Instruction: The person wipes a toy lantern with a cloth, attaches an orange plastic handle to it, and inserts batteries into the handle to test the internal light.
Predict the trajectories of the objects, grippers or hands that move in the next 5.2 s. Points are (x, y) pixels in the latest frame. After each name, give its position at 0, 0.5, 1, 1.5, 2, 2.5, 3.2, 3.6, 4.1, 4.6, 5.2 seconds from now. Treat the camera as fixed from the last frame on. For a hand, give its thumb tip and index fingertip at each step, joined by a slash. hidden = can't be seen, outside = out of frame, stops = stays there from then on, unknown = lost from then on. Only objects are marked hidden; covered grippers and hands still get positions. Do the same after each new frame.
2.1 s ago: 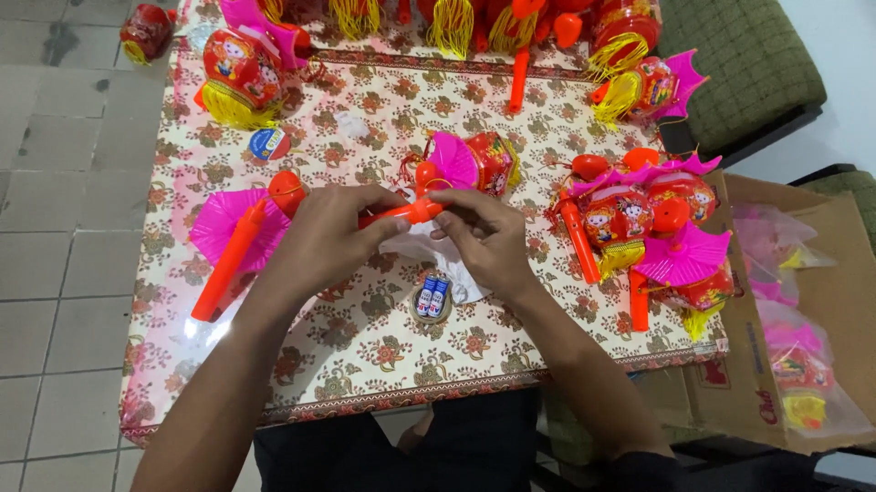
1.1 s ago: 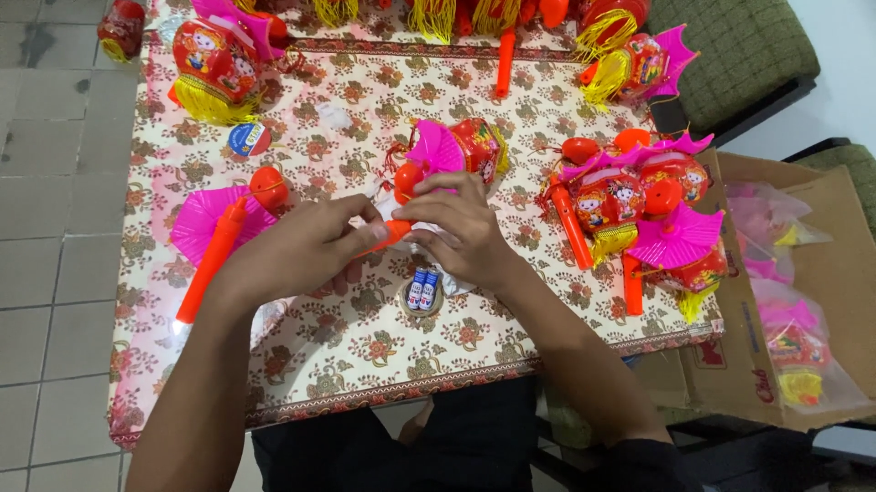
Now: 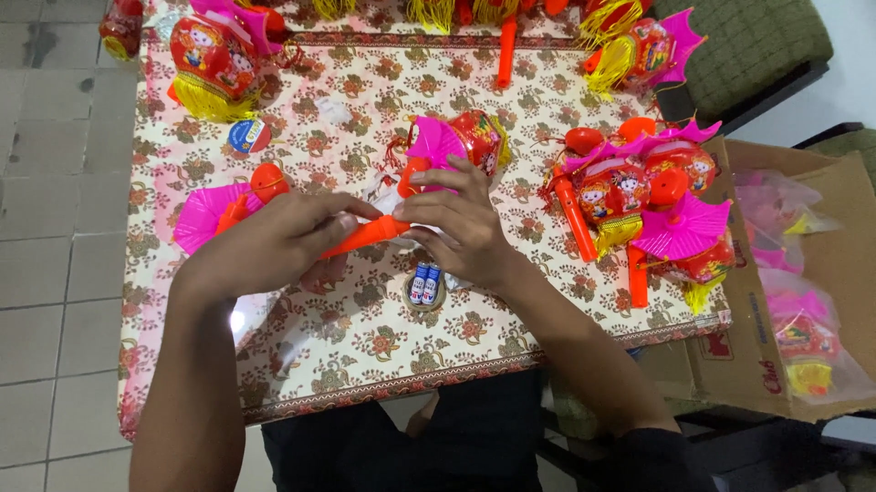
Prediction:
red toy lantern with pink roof: (464, 142) (464, 142) (464, 142) (464, 142) (464, 142) (464, 142) (456, 151) (458, 150) (425, 163) (426, 160) (435, 159)
orange plastic lantern handle: (356, 238) (325, 207) (353, 214) (345, 217) (351, 214) (354, 213) (351, 161) (342, 159) (343, 176) (339, 175) (320, 178)
left hand: (343, 220)/(366, 225) (343, 231)/(345, 191) (352, 209)/(346, 225) (362, 225)/(362, 231) (369, 224)/(358, 228) (380, 232)/(371, 212) (355, 162)/(361, 175) (346, 159)/(360, 163) (347, 150)/(358, 160) (338, 153)/(360, 168) (322, 143)/(317, 129)
right hand: (399, 231)/(397, 215) (376, 205)/(376, 186) (386, 217)/(386, 198) (389, 215)/(388, 197) (395, 216)/(394, 194) (392, 214)/(398, 194) (435, 161)/(454, 99) (447, 190)/(456, 109) (443, 169)/(441, 145) (449, 145)/(435, 152) (406, 180)/(444, 121)

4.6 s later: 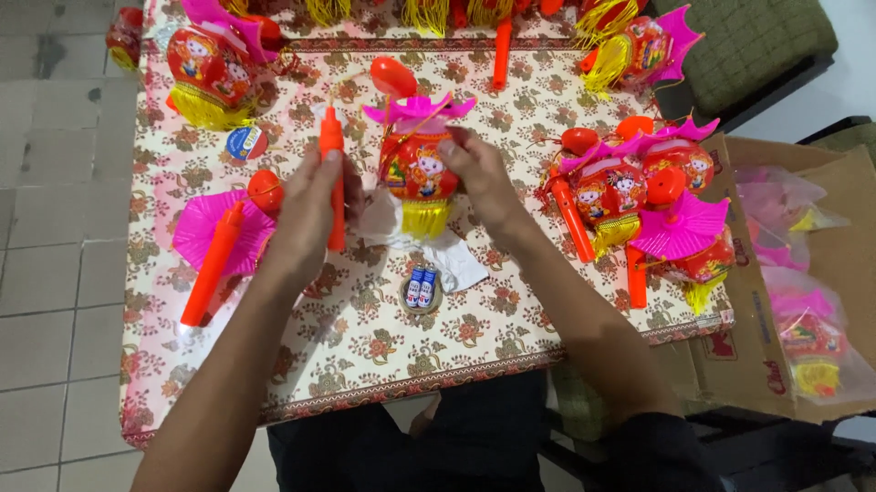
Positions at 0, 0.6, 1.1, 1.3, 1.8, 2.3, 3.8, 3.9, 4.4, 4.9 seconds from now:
red toy lantern with pink roof: (420, 163) (429, 162) (424, 170) (423, 177) (407, 187) (356, 160) (364, 159) (392, 169) (394, 176) (385, 181)
orange plastic lantern handle: (334, 180) (316, 184) (345, 187) (339, 184) (356, 189) (298, 168) (310, 179) (333, 186) (335, 184) (342, 178)
white cloth: (435, 246) (435, 246) (435, 246) (435, 246) (435, 246) (435, 246) (404, 122) (419, 118) (422, 150) (412, 170)
left hand: (332, 158)/(356, 173) (316, 149)/(312, 135) (347, 154)/(360, 156) (344, 160)/(349, 146) (349, 165)/(350, 151) (351, 160)/(303, 109) (363, 179)/(267, 117) (365, 182)/(273, 111) (377, 191)/(295, 110) (399, 195)/(271, 100)
right hand: (442, 148)/(430, 154) (400, 183)/(438, 124) (399, 192)/(434, 140) (400, 183)/(431, 138) (407, 182)/(422, 157) (430, 170)/(418, 149) (433, 182)/(419, 149) (437, 182)/(429, 142) (439, 169)/(441, 154) (427, 178)/(426, 175)

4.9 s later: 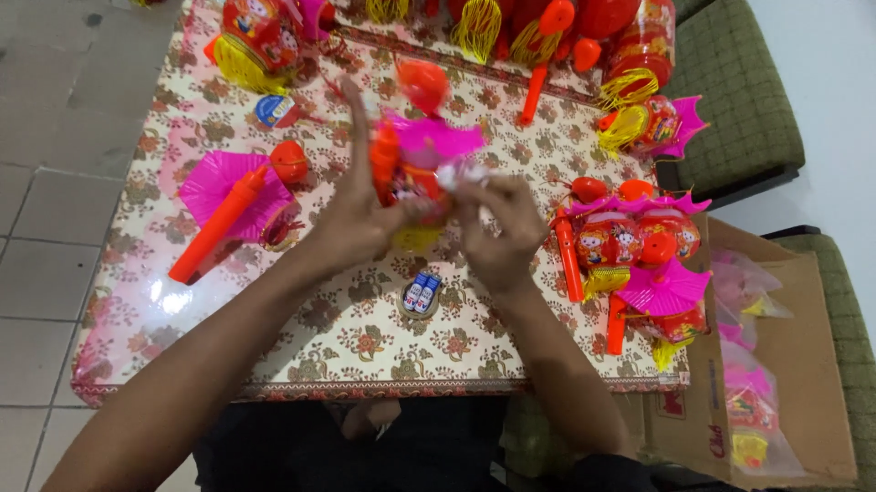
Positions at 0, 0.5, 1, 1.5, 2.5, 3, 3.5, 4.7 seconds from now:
red toy lantern with pink roof: (422, 180) (433, 179) (426, 177) (388, 140) (426, 161) (436, 183) (452, 183) (434, 189)
orange plastic lantern handle: (383, 167) (392, 165) (370, 165) (321, 124) (378, 157) (384, 168) (404, 164) (384, 142)
white cloth: (461, 176) (503, 166) (527, 158) (478, 172) (517, 164) (553, 143) (560, 151) (531, 170)
left hand: (433, 197)/(337, 75) (453, 201)/(351, 72) (407, 178)/(352, 91) (374, 140)/(280, 102) (400, 156)/(358, 103) (424, 187)/(356, 90) (459, 191)/(361, 84) (427, 198)/(348, 76)
right hand: (459, 187)/(459, 184) (466, 185)/(475, 165) (484, 187)/(484, 164) (417, 225)/(429, 201) (432, 208)/(451, 181) (483, 228)/(487, 167) (501, 212)/(492, 164) (483, 179)/(477, 174)

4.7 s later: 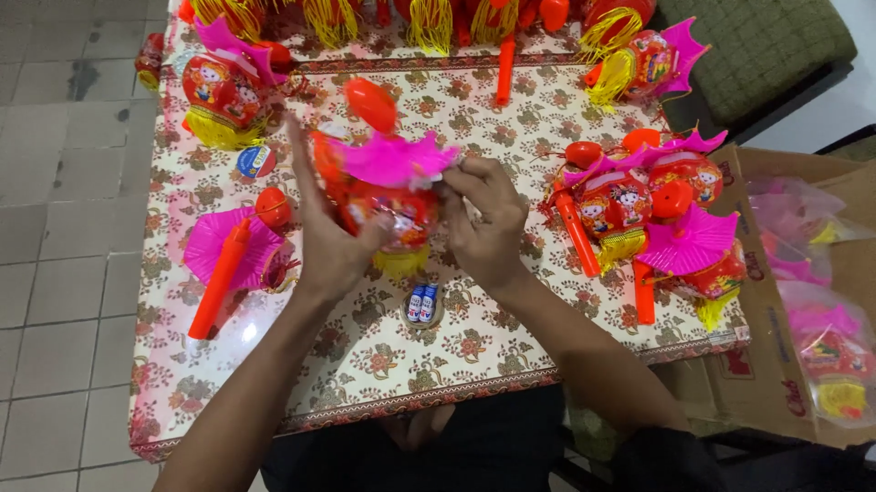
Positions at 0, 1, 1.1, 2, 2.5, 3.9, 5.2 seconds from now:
red toy lantern with pink roof: (394, 202) (356, 188) (357, 189) (390, 215) (380, 209) (400, 213) (375, 206)
orange plastic lantern handle: (333, 171) hidden hidden hidden (347, 176) (366, 177) hidden
white cloth: (438, 174) (383, 238) (383, 240) (432, 197) (418, 196) (437, 196) (392, 178)
left hand: (385, 214)/(285, 118) (295, 183)/(299, 120) (272, 174)/(304, 129) (340, 188)/(310, 138) (398, 214)/(331, 141) (368, 213)/(337, 161) (343, 177)/(385, 180)
right hand: (444, 180)/(436, 177) (397, 253)/(388, 257) (396, 256)/(385, 260) (439, 219)/(428, 205) (428, 210)/(418, 200) (461, 210)/(444, 198) (406, 221)/(403, 187)

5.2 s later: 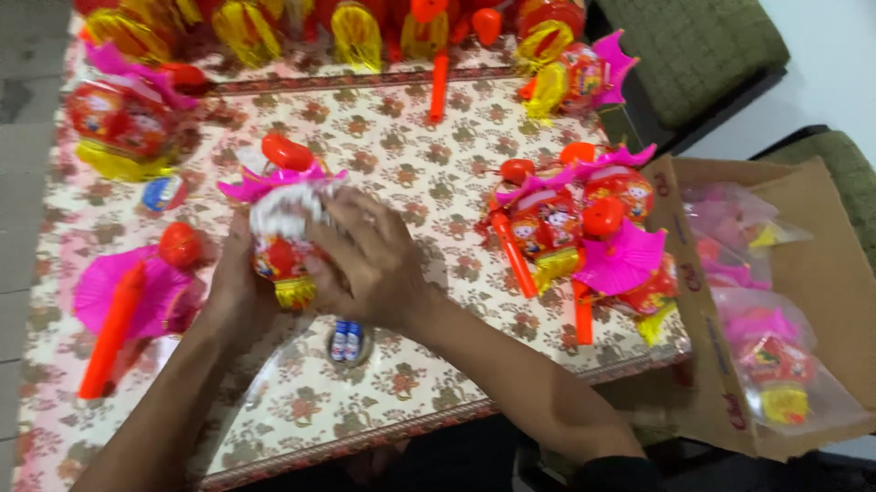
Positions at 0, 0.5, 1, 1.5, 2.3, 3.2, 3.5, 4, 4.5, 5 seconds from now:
red toy lantern with pink roof: (285, 239) (287, 227) (267, 238) (299, 239) (305, 231) (291, 218) (297, 219) (271, 194) (255, 189) (263, 194)
orange plastic lantern handle: hidden hidden hidden hidden hidden (289, 267) (270, 264) (238, 250) (223, 241) (224, 245)
white cloth: (292, 212) (299, 199) (291, 198) (334, 199) (353, 185) (317, 243) (324, 216) (351, 189) (324, 205) (346, 211)
left hand: (242, 210)/(298, 210) (269, 217)/(259, 197) (259, 227)/(234, 197) (264, 239)/(272, 200) (290, 255)/(278, 188) (320, 253)/(309, 216) (310, 252)/(284, 203) (256, 230)/(251, 201) (271, 232)/(225, 191) (254, 219)/(214, 183)
right hand: (309, 258)/(306, 220) (312, 261)/(303, 224) (288, 283)/(304, 201) (350, 223)/(324, 210) (360, 237)/(342, 232) (319, 247)/(307, 218) (320, 257)/(335, 184) (329, 248)/(328, 231) (336, 240)/(336, 221) (366, 228)/(362, 210)

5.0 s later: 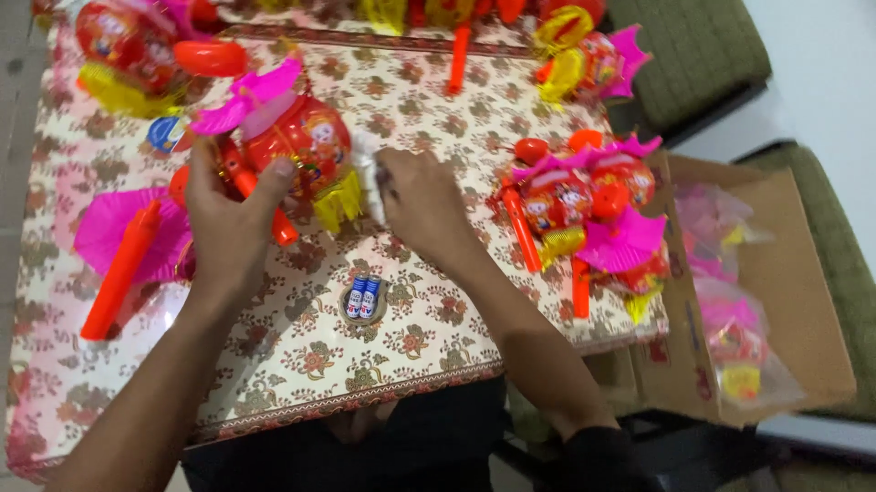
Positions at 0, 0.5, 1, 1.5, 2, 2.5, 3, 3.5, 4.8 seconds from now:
red toy lantern with pink roof: (297, 142) (363, 183) (672, 173) (678, 172) (638, 186) (646, 173) stops
orange plastic lantern handle: (253, 191) (304, 203) (603, 181) (625, 175) (593, 179) (592, 181) (586, 189) hidden hidden
left hand: (291, 166)/(243, 126) (355, 206)/(282, 165) (631, 174)/(596, 94) (621, 136)/(631, 120) (595, 134)/(594, 98) (613, 185)/(603, 109) (599, 183)/(592, 125) (597, 172)/(591, 123) (353, 128)/(353, 130)
right hand: (386, 190)/(382, 172) (424, 183)/(410, 153) (724, 175)/(722, 146) (736, 173)/(722, 165) (704, 175)/(673, 161) (676, 189)/(671, 153) (706, 196)/(671, 153) (655, 187)/(657, 163) (514, 195)/(502, 178)

